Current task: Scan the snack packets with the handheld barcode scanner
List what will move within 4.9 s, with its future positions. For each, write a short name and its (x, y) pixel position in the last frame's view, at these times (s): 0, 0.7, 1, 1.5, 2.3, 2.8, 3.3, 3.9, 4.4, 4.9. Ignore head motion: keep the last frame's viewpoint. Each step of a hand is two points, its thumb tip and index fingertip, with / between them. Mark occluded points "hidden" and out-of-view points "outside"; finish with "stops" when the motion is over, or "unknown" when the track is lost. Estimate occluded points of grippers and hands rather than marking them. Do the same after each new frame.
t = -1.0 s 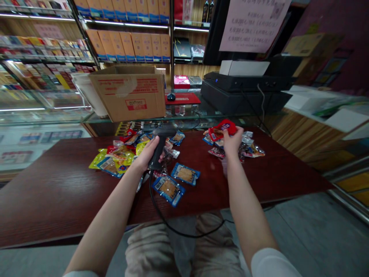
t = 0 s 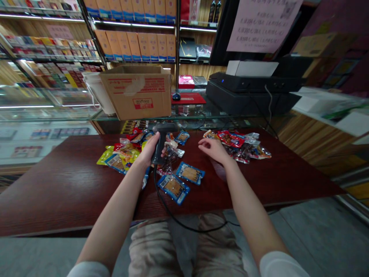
black handheld barcode scanner: (160, 140) (158, 139) (167, 143) (173, 146) (162, 140) (156, 139) (155, 138) (171, 146) (175, 147) (165, 140)
blue snack packet: (190, 174) (199, 161) (199, 144) (199, 146) (239, 136) (235, 133) (235, 133) (235, 133) (235, 133) hidden
blue snack packet: (182, 138) (182, 138) (182, 138) (182, 138) (182, 138) (182, 138) (186, 136) (200, 140) (198, 142) (220, 132)
left hand: (160, 130)/(166, 141) (159, 129)/(164, 140) (167, 135)/(175, 146) (173, 139)/(181, 151) (161, 130)/(170, 140) (155, 127)/(164, 138) (153, 127)/(164, 137) (171, 137)/(181, 148) (176, 141)/(183, 150) (165, 133)/(172, 142)
right hand: (199, 146)/(198, 146) (197, 155)/(196, 149) (202, 140)/(203, 137) (203, 138)/(203, 135) (236, 136)/(237, 132) (200, 135)/(201, 132) (184, 138)/(191, 133) (198, 144)/(204, 135) (194, 148)/(200, 135) (219, 136)/(226, 123)

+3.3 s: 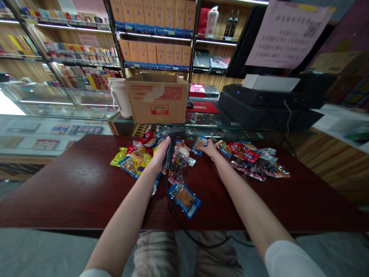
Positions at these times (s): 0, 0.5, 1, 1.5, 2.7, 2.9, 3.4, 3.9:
black handheld barcode scanner: (171, 145) (187, 155) (191, 156) (181, 148) (141, 146) (136, 146) (151, 151) (174, 146)
blue snack packet: (199, 145) (217, 152) (214, 153) (238, 146) hidden hidden hidden hidden
blue snack packet: (185, 199) (185, 199) (185, 199) (185, 199) (187, 180) (191, 174) (199, 168) (206, 165)
left hand: (171, 134)/(179, 145) (188, 146)/(195, 157) (194, 151)/(198, 160) (183, 141)/(187, 150) unknown
right hand: (196, 147)/(203, 142) (212, 154)/(218, 146) (208, 158)/(214, 146) (235, 149)/(242, 136) (184, 171)/(187, 152) (187, 162)/(187, 148) (198, 158)/(194, 151) (206, 167)/(212, 161)

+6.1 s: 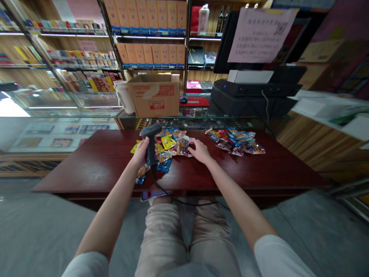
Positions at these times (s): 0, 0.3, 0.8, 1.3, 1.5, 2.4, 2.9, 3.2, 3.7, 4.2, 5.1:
black handheld barcode scanner: (151, 139) (151, 142) (156, 138) (165, 142) (168, 142) (176, 145) (183, 149) (185, 149) (192, 148) (190, 150) (191, 151)
blue snack packet: (164, 162) (164, 162) (168, 160) (173, 159) (175, 154) (208, 144) (210, 142) (209, 143) (209, 141) (214, 145) (214, 146)
left hand: (149, 135)/(157, 141) (148, 137)/(158, 145) (153, 134)/(163, 141) (164, 137)/(170, 144) (167, 136)/(172, 144) (177, 139)/(183, 147) (182, 140)/(191, 151) (184, 142)/(192, 151) (191, 142)/(200, 150) (188, 142)/(197, 153) (188, 143)/(197, 153)
right hand: (189, 148)/(188, 144) (176, 152)/(179, 147) (171, 158)/(174, 150) (171, 165)/(175, 149) (172, 162)/(176, 146) (203, 150)/(208, 144) (207, 149)/(210, 142) (206, 149)/(210, 142) (206, 150)/(208, 143) (213, 149)/(213, 145) (211, 148)/(213, 150)

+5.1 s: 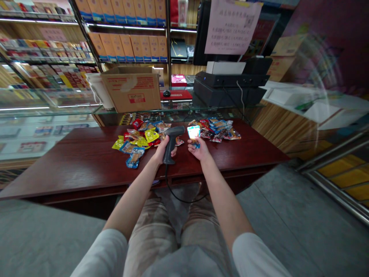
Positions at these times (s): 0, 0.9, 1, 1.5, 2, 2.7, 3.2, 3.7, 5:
black handheld barcode scanner: (172, 141) (162, 138) (163, 137) (160, 137) (157, 137) (166, 139) (167, 139) (167, 140) (162, 137)
blue snack packet: (194, 135) (214, 123) (219, 123) hidden hidden hidden hidden hidden hidden
clear packet of dark snack: hidden (171, 136) (171, 136) (171, 136) (171, 136) (191, 126) (188, 128) (187, 128) (213, 121)
left hand: (168, 133)/(178, 142) (158, 131)/(171, 138) (157, 131)/(170, 138) unknown
right hand: (192, 137)/(194, 139) (210, 124)/(213, 120) (215, 124)/(218, 121) (190, 130)/(192, 129) unknown

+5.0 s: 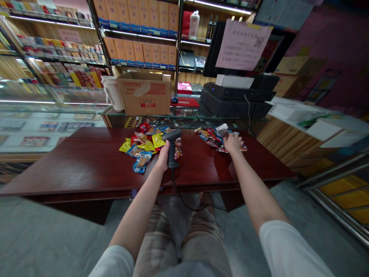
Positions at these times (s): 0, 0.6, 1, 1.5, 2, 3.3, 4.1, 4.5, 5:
black handheld barcode scanner: (171, 144) (155, 142) (160, 145) (165, 145) (161, 144) (154, 136) (163, 145) (163, 145) (155, 140)
clear snack packet with white top: (178, 147) (173, 144) (198, 135) (190, 137) (201, 134) (209, 142) (209, 142) (209, 142) hidden
blue snack packet: hidden hidden hidden hidden hidden (166, 154) (185, 140) (183, 140) (205, 136)
left hand: (169, 138)/(179, 143) (151, 135)/(162, 144) (158, 138)/(167, 145) (161, 137)/(171, 146) (157, 138)/(167, 146) (149, 130)/(160, 138) (161, 137)/(169, 146) (164, 139)/(167, 146) (151, 133)/(160, 144)
right hand: (225, 137)/(228, 136) (171, 146)/(179, 149) (193, 140)/(197, 137) (188, 147)/(191, 144) (197, 140)/(201, 134) (164, 152)/(172, 146) (185, 142)/(188, 136) (183, 143)/(186, 136) (204, 136)/(207, 130)

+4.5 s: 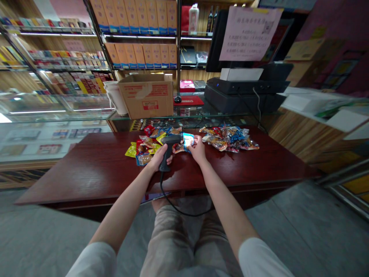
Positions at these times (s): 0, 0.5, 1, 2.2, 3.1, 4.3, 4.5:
black handheld barcode scanner: (168, 148) (159, 144) (157, 142) (162, 144) stops
blue snack packet: (189, 142) (212, 135) hidden hidden hidden hidden hidden
blue snack packet: hidden (176, 133) (176, 133) hidden (208, 123) (210, 139) (210, 139)
orange clear snack packet: hidden hidden hidden (178, 134) (178, 134) (179, 131) (186, 132)
left hand: (169, 142)/(173, 148) (155, 137)/(165, 147) (152, 136)/(161, 143) (159, 137)/(165, 148) (159, 137)/(167, 148) (157, 136)/(165, 145) (156, 136)/(164, 145)
right hand: (189, 145)/(191, 137) (211, 135)/(214, 129) (202, 134)/(201, 131) unknown

